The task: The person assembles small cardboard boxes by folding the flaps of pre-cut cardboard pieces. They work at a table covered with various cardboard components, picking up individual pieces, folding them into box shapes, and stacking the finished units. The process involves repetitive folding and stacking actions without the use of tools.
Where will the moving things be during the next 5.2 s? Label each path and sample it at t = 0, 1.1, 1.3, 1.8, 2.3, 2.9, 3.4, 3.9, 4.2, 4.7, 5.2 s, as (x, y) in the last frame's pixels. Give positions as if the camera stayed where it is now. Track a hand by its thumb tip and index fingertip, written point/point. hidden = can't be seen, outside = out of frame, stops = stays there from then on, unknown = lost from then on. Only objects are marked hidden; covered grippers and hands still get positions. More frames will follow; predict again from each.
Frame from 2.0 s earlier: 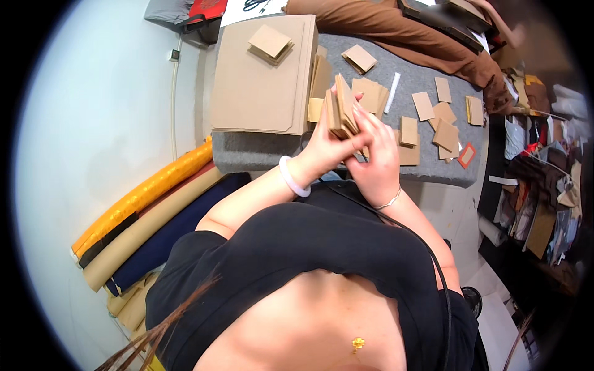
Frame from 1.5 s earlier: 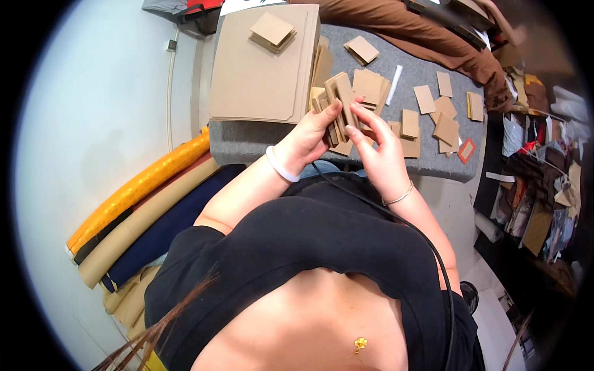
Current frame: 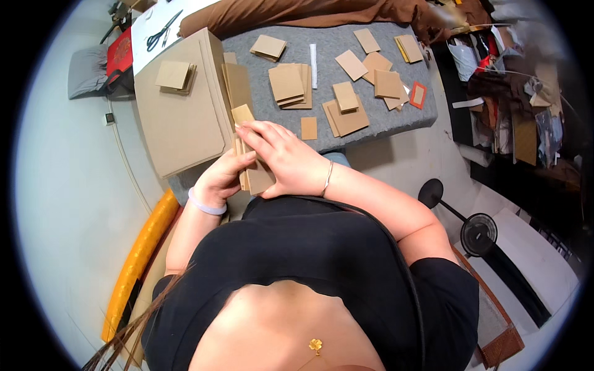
thick stack of small cardboard pieces: (254, 167) (328, 55) (324, 47) (323, 44) (323, 37) stops
pale rectangular cardboard piece: (367, 41) (367, 41) (367, 41) (367, 41) (353, 49) (358, 74) (296, 76) stops
long rectangular cardboard piece: hidden (289, 141) (289, 141) (289, 141) (289, 141) (289, 141) (289, 141) (284, 143) (278, 126) (282, 112) (300, 99)
small tan cardboard piece: (309, 128) (309, 128) (309, 128) (309, 128) (309, 128) (309, 128) (309, 128) (306, 130) (311, 127) (346, 108) (340, 100)
left hand: (253, 151)/(266, 137) (323, 56)/(323, 60) (321, 47)/(318, 50) (324, 45)/(316, 47) (324, 49)/(305, 35) (284, 94)/(255, 92) (281, 101)/(264, 91) (282, 164)/(279, 135) (270, 127)/(285, 130) (270, 115)/(282, 118) (304, 106)/(293, 110)
right hand: (265, 190)/(243, 127) (354, 85)/(354, 84) (356, 73)/(358, 73) (335, 55)/(334, 46) (353, 66)/(359, 47) (361, 76)/(361, 75) (303, 81)/(308, 78) (314, 140)/(307, 123) (317, 141)/(314, 119) (349, 121)/(350, 99) (338, 110)/(346, 88)

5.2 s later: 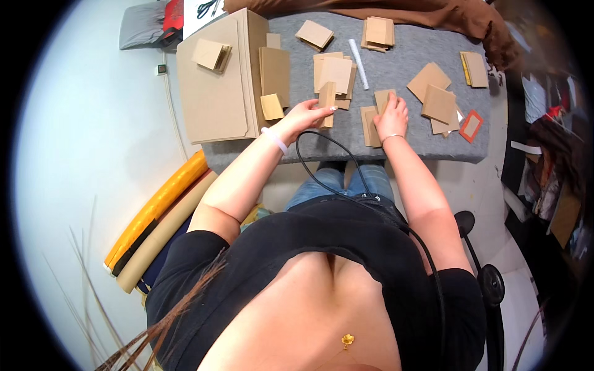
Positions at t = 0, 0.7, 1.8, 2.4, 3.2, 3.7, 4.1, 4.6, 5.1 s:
long rectangular cardboard piece: (327, 103) (381, 101) (393, 127) (397, 136) stops
pile of mixed-size cardboard pieces: (376, 122) (381, 125) (389, 133) stops
square brown cardboard panels: (439, 104) (439, 104) (437, 100) (434, 104) (423, 104) (417, 99) (407, 109) (394, 95) (427, 117)
pale square cardboard panel: (445, 124) (445, 124) (445, 124) (445, 124) (439, 130) (442, 116) (432, 125) (420, 105) (439, 130)
white card: (459, 116) (459, 116) (459, 116) (459, 116) (448, 124) (444, 115) (450, 106) (454, 101) (440, 77)
left hand: (334, 109)/(327, 108) (385, 117)/(364, 109) (373, 109)/(358, 97) (420, 92)/(402, 72) (405, 100)/(403, 102) (397, 98)/(394, 96) (388, 104)/(386, 103) (374, 94)/(376, 95) (417, 107)/(416, 102)
right hand: (380, 117)/(393, 96) (382, 143)/(386, 121) (416, 107)/(441, 97) (442, 125)/(457, 126) (438, 137)/(441, 134) (447, 127)/(442, 123) (454, 122)/(449, 119) (457, 119)/(452, 116) (440, 131)/(435, 127)

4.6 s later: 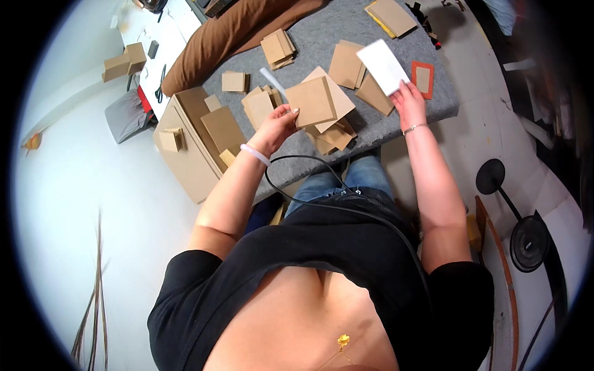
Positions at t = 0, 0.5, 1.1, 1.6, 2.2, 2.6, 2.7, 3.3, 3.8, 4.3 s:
square brown cardboard panels: (311, 102) (365, 98) (379, 89) (379, 90) (373, 84) (373, 93) (366, 87) (321, 106) (313, 83) (283, 101)
pale square cardboard panel: (334, 99) (381, 106) (423, 108) (399, 106) (387, 102) (399, 102) (419, 96) hidden hidden hidden
white card: (383, 67) (355, 51) (355, 51) (355, 51) (355, 51) (355, 51) (355, 51) (352, 52) (331, 14) (331, 14)
dark brown cardboard panel: (373, 95) (373, 95) (395, 96) hidden hidden hidden hidden hidden hidden hidden
left hand: (296, 110)/(301, 108) (351, 94)/(352, 88) (361, 87)/(358, 80) (377, 99)/(360, 86) (374, 102)/(359, 85) (372, 101)/(364, 94) (365, 96)/(359, 89) (317, 105)/(316, 98) (304, 86)/(308, 85) (281, 101)/(285, 98)
right hand: (402, 82)/(399, 80) (389, 104)/(386, 102) (430, 119)/(431, 117) (408, 115)/(404, 109) (401, 102)/(396, 100) (418, 103)/(414, 101) (426, 101)/(424, 97) (368, 62)/(377, 50) (365, 52)/(380, 41) (370, 57)/(371, 60)

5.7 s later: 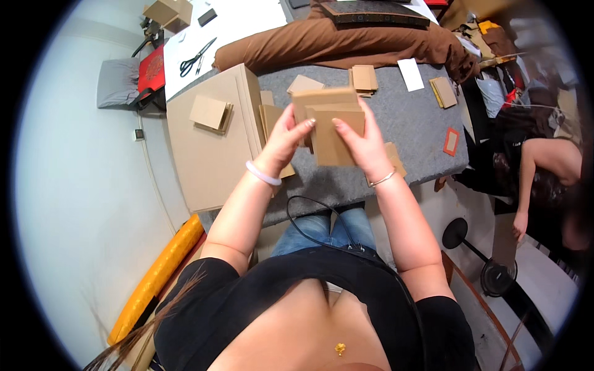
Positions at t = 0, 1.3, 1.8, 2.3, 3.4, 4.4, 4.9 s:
loose stack of cardboard panels: (328, 128) (328, 128) (328, 128) (328, 128) (328, 128) (332, 140) (336, 151)
pile of mixed-size cardboard pieces: (394, 160) (376, 169) (360, 157) (330, 167) (386, 134) (389, 110) (389, 110)
square brown cardboard panels: (328, 122) (298, 168) (314, 155) (315, 158) hidden hidden hidden
left hand: (313, 123)/(312, 104) (296, 157)/(294, 152) (313, 140)/(310, 134) (307, 143)/(323, 141) (386, 139)/(373, 135) (336, 138)/(316, 132) (332, 161)/(320, 138)
right hand: (334, 127)/(355, 101) (378, 169)/(383, 167) (381, 155)/(370, 150) (342, 157)/(343, 149) (388, 138)/(393, 129) (331, 133)/(341, 133) (345, 162)/(348, 138)

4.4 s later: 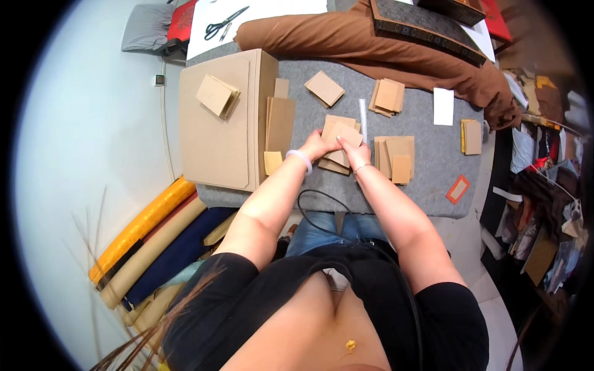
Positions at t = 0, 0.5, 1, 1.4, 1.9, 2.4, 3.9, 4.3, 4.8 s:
loose stack of cardboard panels: (339, 146) (337, 161) (402, 175) (400, 166) (398, 169) (340, 177) (319, 172) stops
pile of mixed-size cardboard pieces: (394, 159) (394, 159) (394, 159) (394, 159) (398, 148) (325, 153) hidden hidden hidden
small stack of beige cardboard pieces: (217, 96) (217, 96) (217, 96) (217, 96) (217, 96) (217, 96) (217, 96) (216, 96) (224, 86)
left hand: (343, 146)/(327, 131) (330, 169)/(325, 144) (398, 171)/(383, 148) (386, 151)/(361, 143) (373, 141)/(385, 144) (312, 150)/(332, 150) (278, 195)/(280, 184) (187, 206)/(189, 198) (169, 227)/(170, 219)
right hand: (340, 139)/(352, 140) (343, 174)/(354, 152) (405, 163)/(415, 158) (422, 148)/(425, 148) (409, 145)/(400, 148) (352, 149)/(350, 151) (358, 117)/(364, 110) (234, 109)/(243, 77) (240, 95)/(242, 54)

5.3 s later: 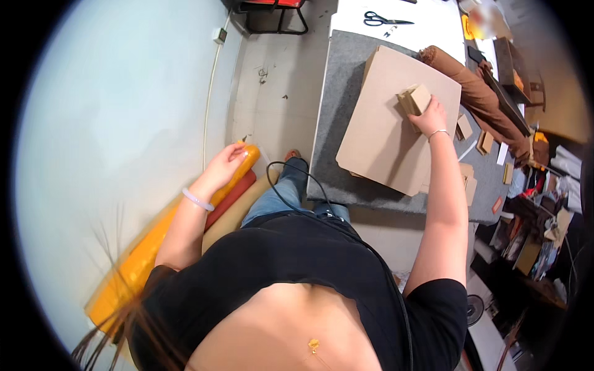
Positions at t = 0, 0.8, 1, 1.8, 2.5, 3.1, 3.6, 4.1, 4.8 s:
small stack of beige cardboard pieces: (414, 100) (425, 105) (425, 105) (426, 113) (412, 64) (413, 42) (382, 29) (363, 36) (363, 47)
stack of large cardboard sheets: (394, 122) (396, 132) (398, 125) (412, 124) stops
left hand: (248, 155)/(246, 148) (347, 149)/(337, 151) (358, 143)/(347, 146) (422, 120)/(423, 108) (426, 62)/(421, 63) outside outside outside outside
right hand: (412, 117)/(434, 96) (382, 196)/(378, 193) (390, 194)/(392, 194) (422, 124)/(415, 125) (425, 86)/(415, 84) (429, 41)/(419, 48) (397, 21)/(387, 30) (374, 22)/(369, 35) (279, 27)/(274, 34)

